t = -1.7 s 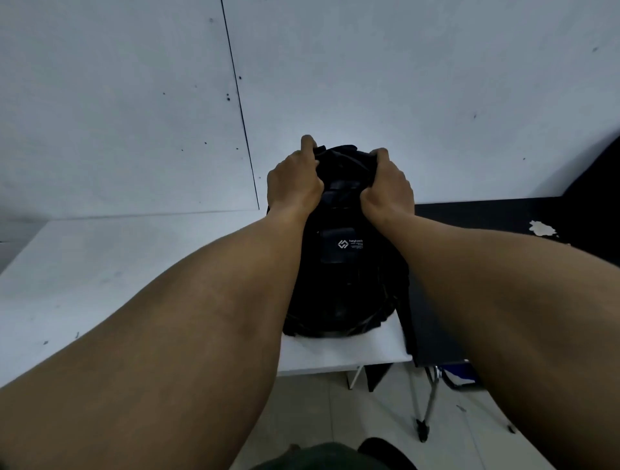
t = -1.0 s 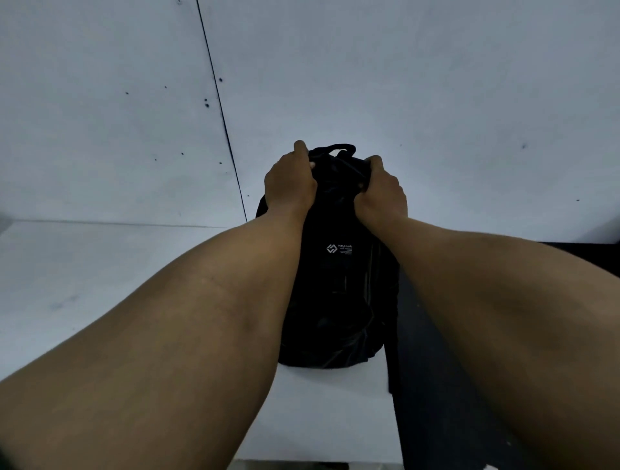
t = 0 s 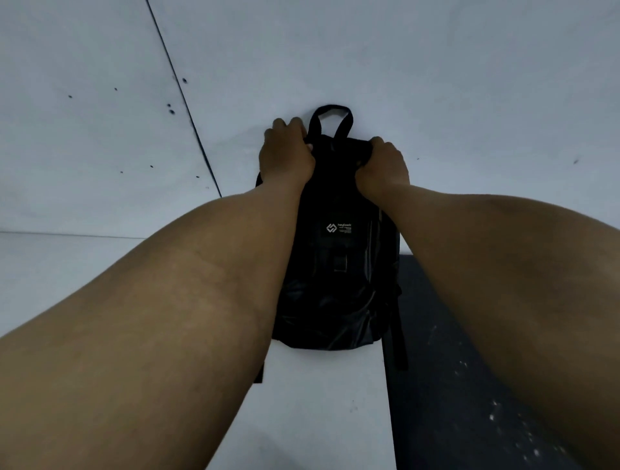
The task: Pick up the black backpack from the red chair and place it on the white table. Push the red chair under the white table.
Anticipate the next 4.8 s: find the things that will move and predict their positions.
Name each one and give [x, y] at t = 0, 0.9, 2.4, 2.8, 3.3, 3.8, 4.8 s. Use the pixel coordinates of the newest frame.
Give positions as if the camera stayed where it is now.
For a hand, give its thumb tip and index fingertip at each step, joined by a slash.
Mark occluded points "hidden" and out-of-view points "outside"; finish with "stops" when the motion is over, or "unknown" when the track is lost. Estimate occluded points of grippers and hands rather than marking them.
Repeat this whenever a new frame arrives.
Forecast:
left hand: [305, 141]/[300, 134] [319, 253]/[312, 242] outside outside unknown
right hand: [366, 168]/[369, 155] [334, 251]/[341, 265] outside outside unknown

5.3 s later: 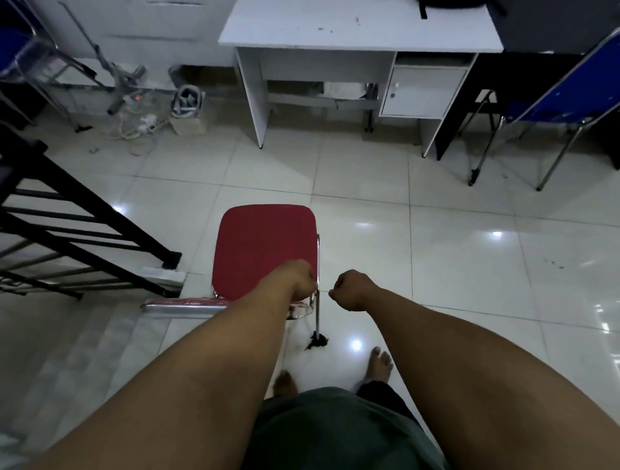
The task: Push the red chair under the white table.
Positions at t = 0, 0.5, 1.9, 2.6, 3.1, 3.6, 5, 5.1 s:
red chair with chrome frame: [262, 262] [262, 262] [274, 263] [275, 263] [273, 254] [278, 244] [293, 206] [293, 207]
left hand: [314, 285]/[310, 284] [270, 294]/[261, 293] [189, 315]/[216, 308] [180, 308]/[204, 297] [166, 286]/[191, 276] [181, 270]/[207, 261] [223, 202]/[241, 195] [224, 203]/[243, 197]
right hand: [330, 290]/[338, 295] [292, 299]/[294, 297] [250, 328]/[249, 322] [238, 320]/[237, 312] [211, 301]/[221, 293] [230, 281]/[235, 277] [264, 207]/[271, 207] [267, 210]/[273, 210]

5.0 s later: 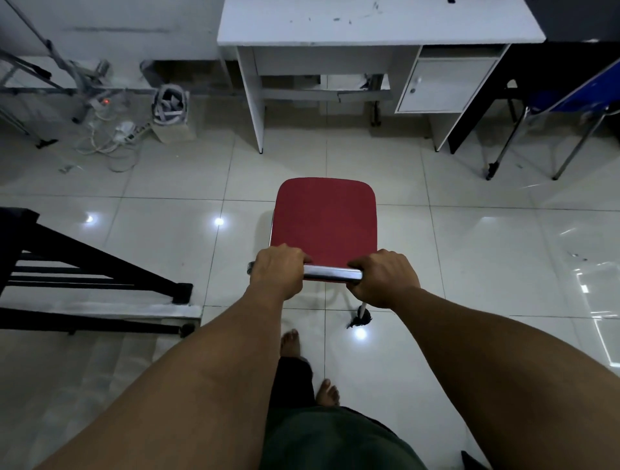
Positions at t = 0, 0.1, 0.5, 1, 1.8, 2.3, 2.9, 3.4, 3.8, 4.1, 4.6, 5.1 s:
red chair with chrome frame: [325, 231] [325, 230] [325, 219] [322, 192] [321, 174] [340, 180] [340, 145] [334, 102] [339, 72] [343, 49] [340, 29] [341, 18]
left hand: [292, 275]/[311, 261] [295, 276]/[313, 263] [297, 264]/[314, 253] [301, 228]/[311, 219] [301, 211]/[316, 202] [324, 221]/[338, 211] [327, 184]/[341, 175] [322, 136]/[334, 129] [325, 104]/[339, 96] [331, 81]/[341, 76] [332, 49]/[340, 43] [325, 29]/[333, 24]
right hand: [352, 281]/[360, 281] [354, 283]/[358, 280] [356, 269]/[358, 266] [345, 232]/[350, 228] [365, 216]/[352, 210] [394, 224]/[373, 214] [394, 184]/[374, 176] [378, 135]/[364, 128] [379, 101]/[365, 96] [382, 76]/[368, 72] [376, 43]/[362, 38] [367, 21]/[355, 17]

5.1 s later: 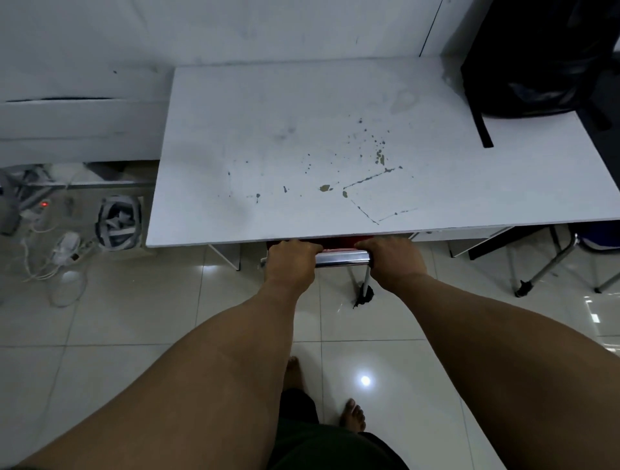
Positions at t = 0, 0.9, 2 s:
red chair with chrome frame: [331, 246] [327, 245] [340, 272]
left hand: [306, 263]/[320, 247] [299, 260]/[311, 245] [305, 269]/[302, 259]
right hand: [375, 260]/[354, 243] [369, 256]/[348, 248] [370, 260]/[369, 254]

